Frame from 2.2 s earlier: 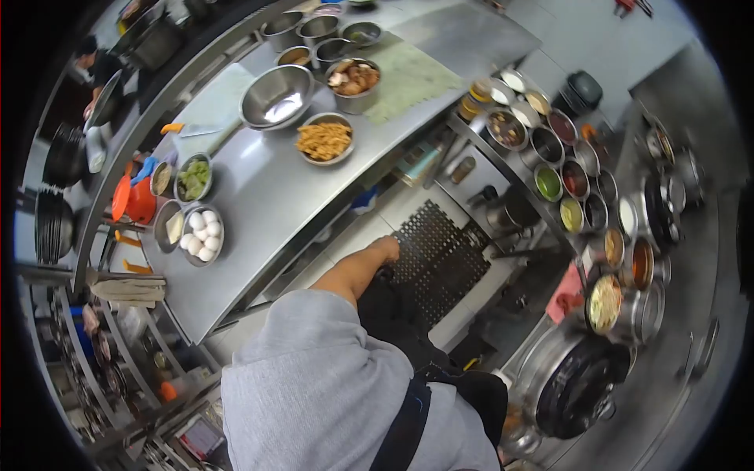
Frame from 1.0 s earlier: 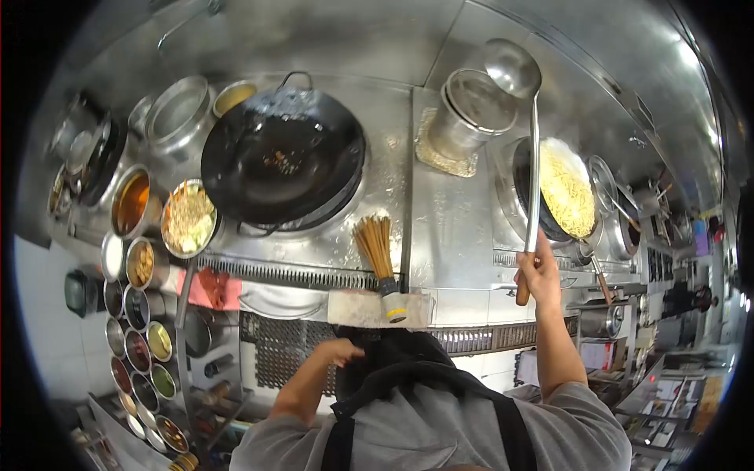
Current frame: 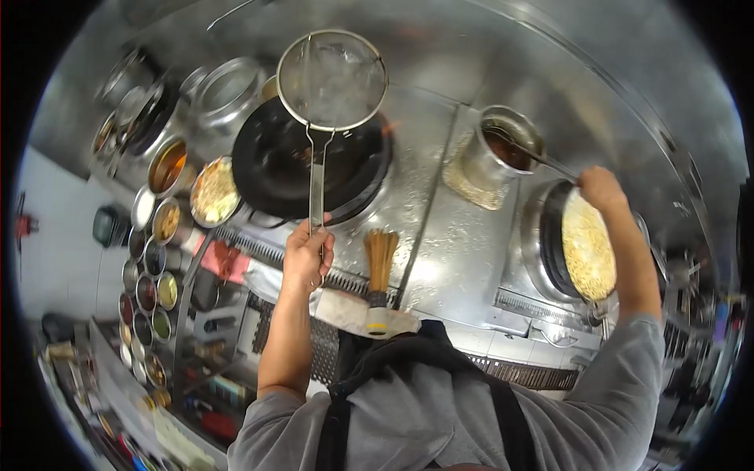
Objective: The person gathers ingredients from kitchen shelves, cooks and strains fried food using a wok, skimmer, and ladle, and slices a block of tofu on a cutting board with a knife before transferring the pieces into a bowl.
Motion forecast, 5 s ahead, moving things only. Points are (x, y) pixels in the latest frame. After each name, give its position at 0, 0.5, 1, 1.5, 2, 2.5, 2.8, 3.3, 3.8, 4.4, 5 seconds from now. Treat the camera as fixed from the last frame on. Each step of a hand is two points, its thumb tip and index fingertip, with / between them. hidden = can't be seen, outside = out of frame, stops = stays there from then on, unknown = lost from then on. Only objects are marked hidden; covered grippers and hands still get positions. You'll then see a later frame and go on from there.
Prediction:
long steel ladle with wooden grip: (538, 158) (542, 169) (541, 146) (381, 141) (495, 86) (521, 159) (528, 173) (541, 149) (372, 130) (430, 248) (391, 286)
round mesh skimmer: (331, 82) (301, 130) (328, 140) (333, 146) (317, 118) (313, 135) (311, 139) (323, 137) (314, 150) (358, 62) (517, 140)
left hand: (324, 228)/(329, 217) (282, 259)/(289, 252) (291, 259)/(295, 257) (292, 257)/(294, 255) (276, 245)/(279, 240) (283, 255)/(285, 252) (282, 262)/(283, 259) (277, 261)/(280, 257) (271, 259)/(273, 256) (284, 201)/(291, 193) (456, 215)/(452, 214)
right hand: (584, 184)/(584, 186) (582, 185)/(593, 187) (614, 198)/(621, 189) (487, 160)/(484, 147) (603, 129)/(589, 110) (559, 165)/(562, 164) (563, 178)/(576, 174) (610, 205)/(620, 188) (492, 164)/(477, 143) (424, 308)/(435, 289) (385, 353)/(388, 336)

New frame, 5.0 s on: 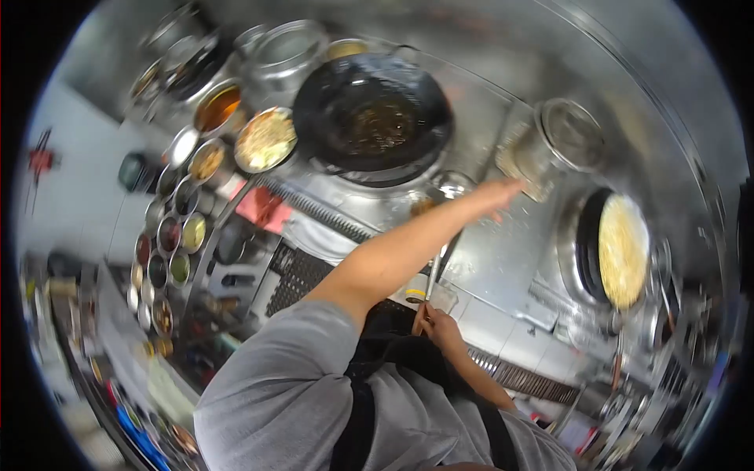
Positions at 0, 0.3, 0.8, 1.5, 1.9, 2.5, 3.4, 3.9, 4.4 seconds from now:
long steel ladle with wooden grip: (439, 253) (429, 267) hidden hidden hidden hidden hidden hidden hidden
left hand: (519, 186)/(512, 188) (359, 296)/(354, 282) (433, 470)/(431, 466) outside outside outside outside outside outside
right hand: (422, 322)/(428, 305) (415, 339)/(409, 335) outside outside outside outside outside outside outside

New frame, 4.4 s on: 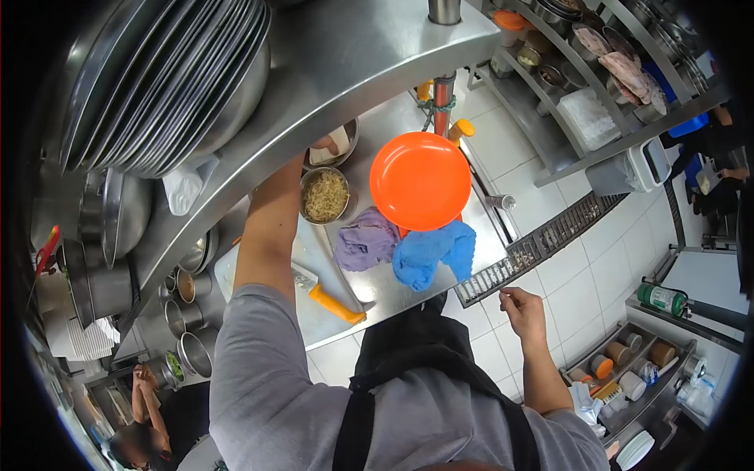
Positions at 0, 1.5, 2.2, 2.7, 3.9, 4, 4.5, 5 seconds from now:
orange-handled knife: (310, 285) (360, 331) (326, 342) (320, 358) (332, 350) (321, 339) (331, 370) (335, 340)
block of tofu: (335, 144) (296, 319) (298, 315) (298, 317) (299, 314) (299, 312) (296, 320) (300, 312)
left hand: (330, 150)/(326, 125) (298, 334)/(287, 314) (308, 336)/(294, 311) (310, 339)/(292, 311) (300, 327)/(303, 314) (299, 326)/(301, 312) (280, 325)/(279, 309) (300, 326)/(296, 308)
right hand: (502, 295)/(501, 292) (362, 358)/(365, 337) (336, 371)/(336, 349) (333, 385)/(330, 363) (343, 377)/(343, 356) (333, 370)/(333, 348) (354, 398)/(350, 379) (347, 371)/(348, 349)

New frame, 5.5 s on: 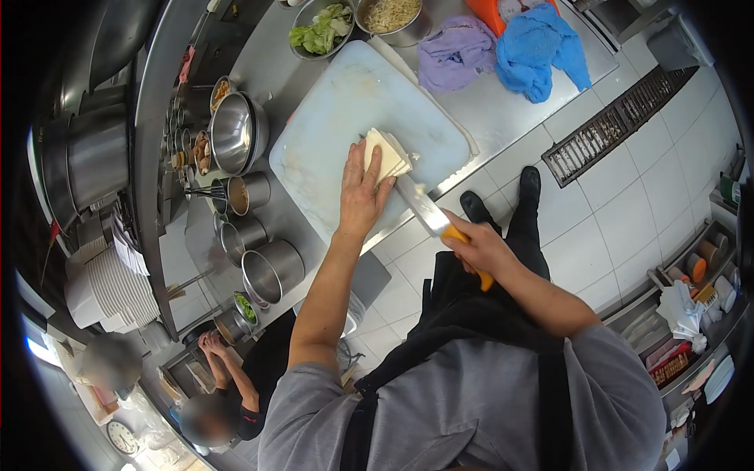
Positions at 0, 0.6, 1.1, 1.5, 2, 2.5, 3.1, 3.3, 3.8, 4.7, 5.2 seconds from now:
orange-handled knife: (424, 207) (398, 206) (415, 152) (430, 148) (409, 140) (416, 143) (412, 190) (401, 183) (394, 182) (385, 174) (378, 177)
block of tofu: (388, 155) (381, 158) (381, 158) (381, 158) (381, 158) (387, 154) (394, 160) (392, 160) (386, 164) (379, 165) (376, 168)
left hand: (391, 178)/(378, 146) (290, 167)/(268, 149) (368, 224)/(359, 213) (323, 180)/(322, 176) (332, 120)/(331, 110) (385, 177)/(359, 141) (379, 174)/(367, 154) (380, 175)/(368, 155) (375, 176)/(363, 158) (366, 189)/(354, 171) (365, 187)/(352, 171)
right hand: (445, 240)/(440, 210) (436, 246)/(429, 213) (462, 205)/(444, 166) (463, 195)/(463, 164) (453, 179)/(455, 162) (454, 174)/(459, 160) (458, 239)/(463, 219) (436, 221)/(440, 204) (429, 217)/(432, 199) (423, 205)/(426, 191) (405, 198)/(411, 188)

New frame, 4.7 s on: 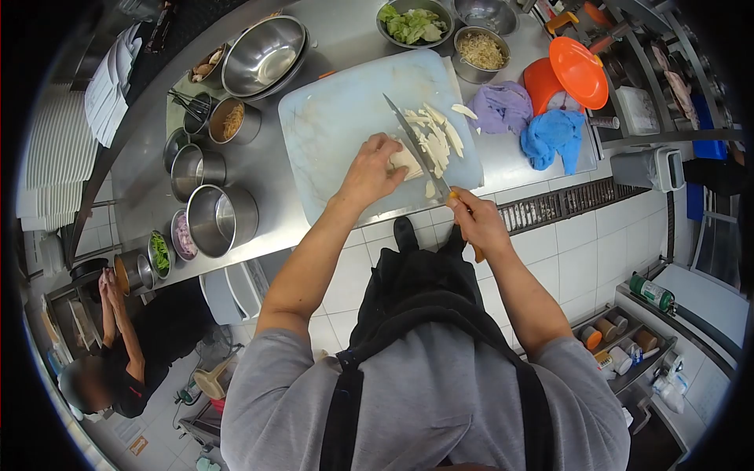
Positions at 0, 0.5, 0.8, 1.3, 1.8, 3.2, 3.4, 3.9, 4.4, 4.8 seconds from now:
orange-handled knife: (426, 167) (418, 167) (416, 173) (417, 156) (400, 168) (473, 184) (432, 155) (555, 227) (523, 180) (501, 158)
block of tofu: (412, 158) (408, 159) (408, 162) (413, 148) (421, 145) (419, 149) (416, 141) (427, 155) (410, 153) (410, 153)
left hand: (402, 172)/(399, 151) (398, 170)/(394, 151) (395, 176)/(391, 157) (389, 175)/(385, 155) (386, 177)/(384, 162) (397, 165)/(388, 139) (467, 201)/(474, 169) (462, 115)/(460, 101) (455, 74)/(448, 68) (455, 3)/outside
right hand: (452, 205)/(451, 196) (439, 194)/(438, 189) (441, 209)/(442, 197) (438, 191)/(438, 182) (425, 206)/(425, 195) (504, 234)/(494, 206) (506, 212)/(495, 184) (562, 256)/(562, 231) (543, 231)/(545, 207) (525, 208)/(525, 183)

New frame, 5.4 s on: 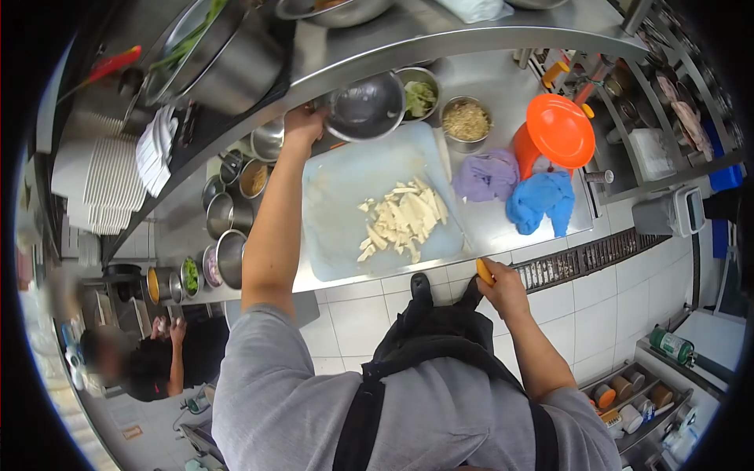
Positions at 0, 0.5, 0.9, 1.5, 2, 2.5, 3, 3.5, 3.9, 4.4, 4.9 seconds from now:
orange-handled knife: (469, 241) (465, 250) (433, 275) (410, 272) (464, 248) (418, 283) (447, 233) (430, 245) (419, 260) (393, 241) (419, 285)
block of tofu: (403, 219) (403, 219) (407, 213) (393, 212) (398, 219) (383, 219) (351, 172) stops
shallow steel bowl: (363, 106) (332, 187) stops
left hand: (329, 111)/(323, 111) (328, 213)/(326, 210) (413, 230)/(393, 214) (375, 213)/(368, 202) (344, 230)/(336, 224) (391, 232)/(379, 219) (325, 174)/(315, 168) (358, 212)/(353, 199) (394, 233)/(382, 217) (343, 166)/(334, 156) (376, 269)/(370, 256)
right hand: (481, 281)/(485, 259) (475, 296)/(481, 277) (445, 301)/(449, 279) (429, 307)/(427, 280) (475, 288)/(478, 268) (432, 314)/(433, 288) (464, 277)/(460, 250) (466, 287)/(459, 262) (438, 294)/(439, 270) (416, 283)/(416, 253) (431, 326)/(436, 302)

